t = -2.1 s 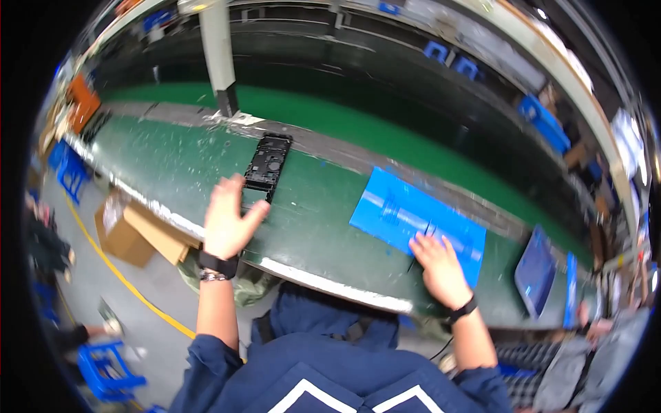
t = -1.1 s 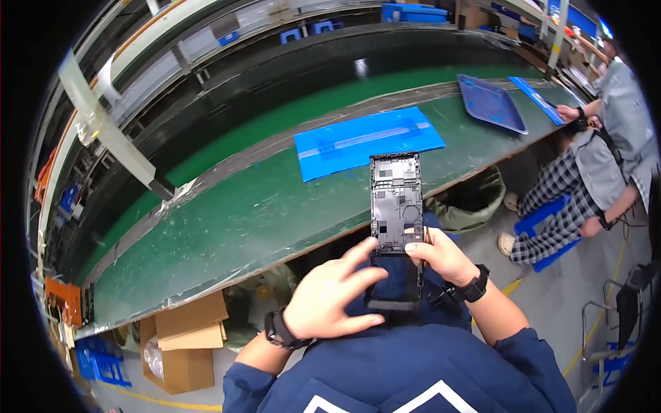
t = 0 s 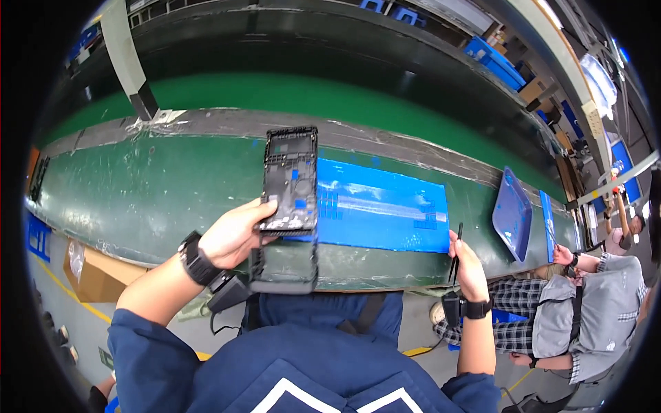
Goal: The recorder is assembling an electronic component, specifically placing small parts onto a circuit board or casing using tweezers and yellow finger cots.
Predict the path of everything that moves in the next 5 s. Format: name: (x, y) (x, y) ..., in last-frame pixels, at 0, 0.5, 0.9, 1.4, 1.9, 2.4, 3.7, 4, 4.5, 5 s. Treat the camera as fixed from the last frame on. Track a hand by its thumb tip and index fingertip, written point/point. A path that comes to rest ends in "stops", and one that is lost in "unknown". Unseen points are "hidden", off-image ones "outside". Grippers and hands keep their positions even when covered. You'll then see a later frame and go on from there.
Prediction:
black plastic device casing: (288, 204) (258, 179) (279, 194) (280, 196) (279, 196) (276, 194) (256, 190) stops
black tweezers: (455, 254) (400, 260) (375, 258) (405, 207) (371, 200) (365, 202) (337, 211) (331, 210) (335, 205) (339, 209)
small blue adhesive piece: hidden hidden hidden (331, 227) (331, 227) (331, 227) (294, 254) (293, 257) (298, 246) (299, 242)
left hand: (275, 201)/(291, 199) (240, 172)/(256, 181) (264, 191)/(278, 195) (266, 192)/(282, 194) (268, 204)/(271, 186) (261, 207)/(270, 183) (263, 237)/(272, 248) (267, 236)/(274, 242) (272, 232)/(272, 227) (274, 225)/(279, 224)
right hand: (458, 241)/(446, 239) (394, 263)/(390, 254) (365, 266)/(363, 257) (407, 205)/(401, 209) (367, 197)/(382, 193) (363, 200)/(377, 198) (342, 205)/(370, 192) (332, 207)/(360, 192) (336, 200)/(363, 190) (341, 202)/(367, 195)

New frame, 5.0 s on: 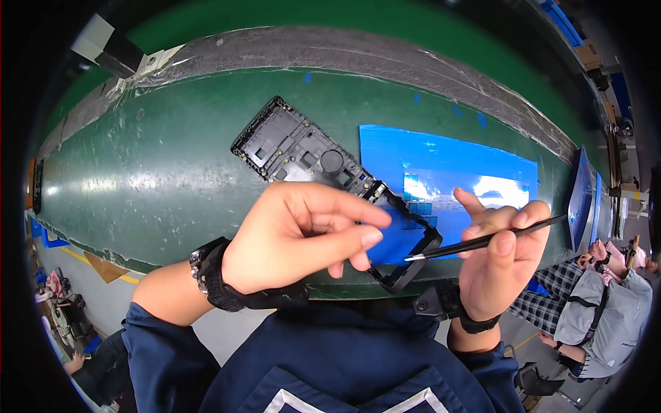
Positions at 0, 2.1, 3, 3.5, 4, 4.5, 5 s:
black plastic device casing: (324, 174) hidden hidden hidden hidden (416, 202) (388, 174)
black tweezers: (485, 241) (489, 358) (489, 353) (479, 360) (483, 327) (566, 299) (451, 182)
small blue adhesive piece: (401, 259) hidden hidden hidden hidden hidden (377, 205)
left hand: (368, 241)/(373, 236) (319, 126)/(317, 119) (364, 104)/(373, 109) (371, 102)/(378, 106) (357, 91)/(360, 92) (384, 234)/(393, 144) (376, 238)/(377, 148)
right hand: (494, 235)/(518, 216) (498, 364)/(491, 356) (491, 355)/(487, 347) (483, 361)/(479, 357) (488, 327)/(483, 325) (601, 277)/(583, 248) (461, 169)/(479, 162)

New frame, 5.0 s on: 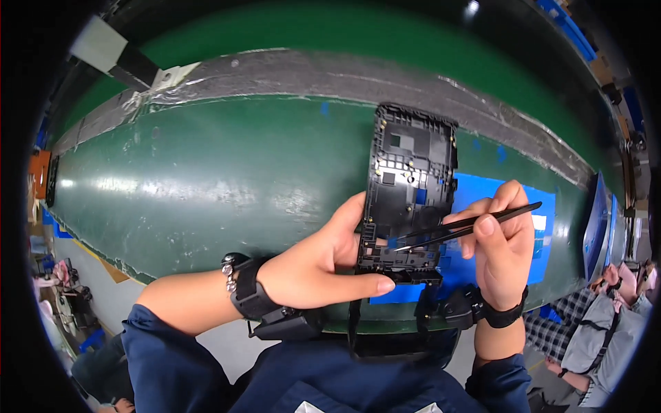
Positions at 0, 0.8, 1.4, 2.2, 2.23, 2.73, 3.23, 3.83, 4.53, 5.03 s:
black plastic device casing: (405, 222) (402, 226) (400, 230) (392, 235) (384, 229) (174, 121) (189, 124) stops
black tweezers: (468, 227) (450, 235) (459, 244) (504, 214) (517, 220) (543, 275) (537, 275) (540, 268) (516, 292) (499, 270)
small blue adhesive piece: (393, 244) (380, 257) (392, 274) (446, 222) (447, 223) hidden hidden hidden (471, 281) (452, 260)
right hand: (479, 216)/(498, 206) (461, 216)/(481, 208) (464, 221)/(488, 214) (524, 205)/(527, 207) (533, 207)/(535, 210) (555, 273)/(551, 272) (546, 273)/(545, 270) (548, 266)/(546, 264) (522, 292)/(534, 286) (506, 268)/(520, 266)

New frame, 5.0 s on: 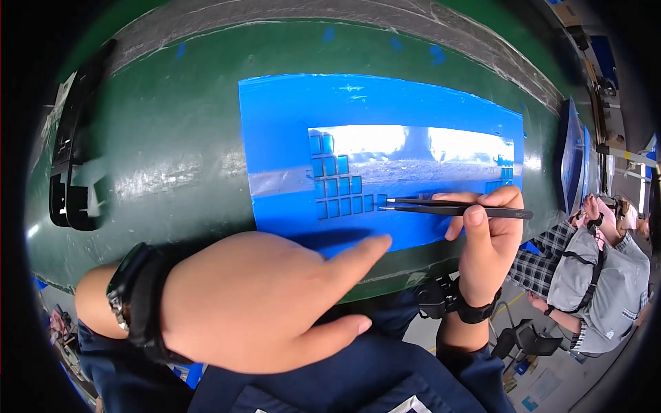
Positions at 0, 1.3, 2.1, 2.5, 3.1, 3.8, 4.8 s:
black tweezers: (456, 209) (469, 198) (541, 158) (453, 51) (451, 60) (419, 49) (400, 75)
left hand: (344, 327)/(374, 244) (344, 295)/(374, 215) (324, 189)/(355, 144) (325, 28)/(339, 35) (346, 51)/(365, 45) (341, 3)/(347, 39) (352, 17)/(354, 48)
right hand: (466, 207)/(487, 201) (478, 204)/(489, 176) (551, 157)/(543, 148) (456, 42)/(450, 45) (478, 56)/(429, 21) (461, 48)/(401, 26) (417, 79)/(388, 43)

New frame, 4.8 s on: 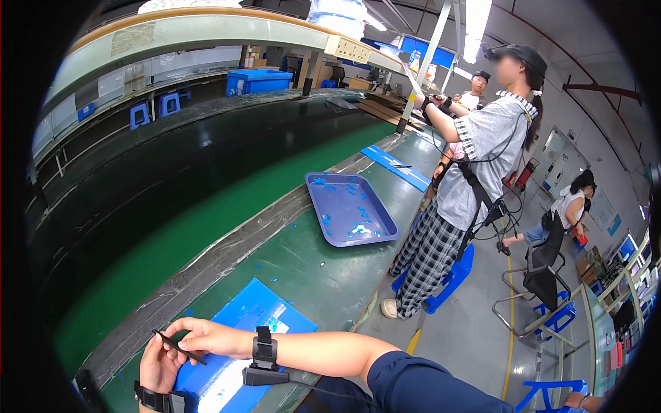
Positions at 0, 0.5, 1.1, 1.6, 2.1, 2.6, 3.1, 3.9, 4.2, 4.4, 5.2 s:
black tweezers: (179, 347) (176, 351) (169, 338) (181, 367) (183, 373) (180, 368) (194, 370) (203, 346) (206, 338) (213, 337) hidden
left hand: (154, 331)/(165, 344) (146, 331)/(161, 331) (159, 335)/(171, 342) (158, 347)/(167, 349) (154, 349)/(175, 361) (152, 348)/(176, 356) (158, 346)/(178, 351) (179, 334)/(202, 335) (174, 319)/(198, 328) (182, 320)/(206, 324) (180, 324)/(202, 325)
right hand: (181, 345)/(167, 336) (179, 349)/(168, 338) (178, 355)/(185, 367) (178, 367)/(198, 387) (182, 374)/(206, 384) (177, 370)/(204, 383) (182, 367)/(199, 379) (201, 349)/(216, 366) (198, 333)/(218, 345) (205, 332)/(223, 342) (201, 343)/(215, 359)

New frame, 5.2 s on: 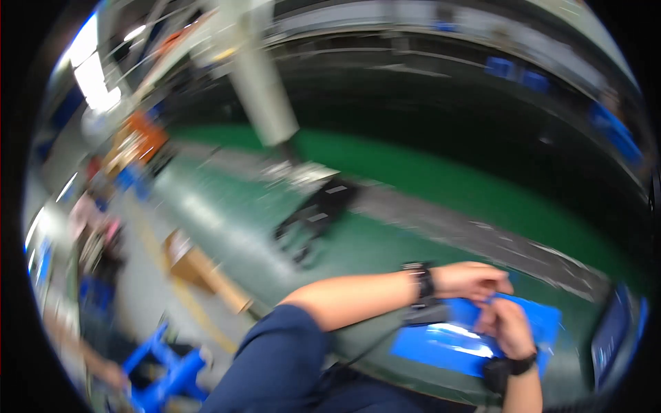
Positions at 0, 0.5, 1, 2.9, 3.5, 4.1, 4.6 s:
black tweezers: hidden hidden (479, 308) (494, 291) (488, 291) (503, 283) (504, 294)
left hand: (500, 273)/(504, 290) (469, 288)/(472, 289) (481, 293)/(484, 296) (450, 316)/(471, 278) (420, 309)/(448, 283) (444, 248)/(477, 232) (468, 187)/(492, 185)
right hand: (494, 300)/(485, 318) (468, 293)/(460, 316) (474, 301)/(468, 326) (491, 285)/(481, 310) (487, 281)/(477, 303) (502, 273)/(492, 297) (514, 276)/(498, 299)

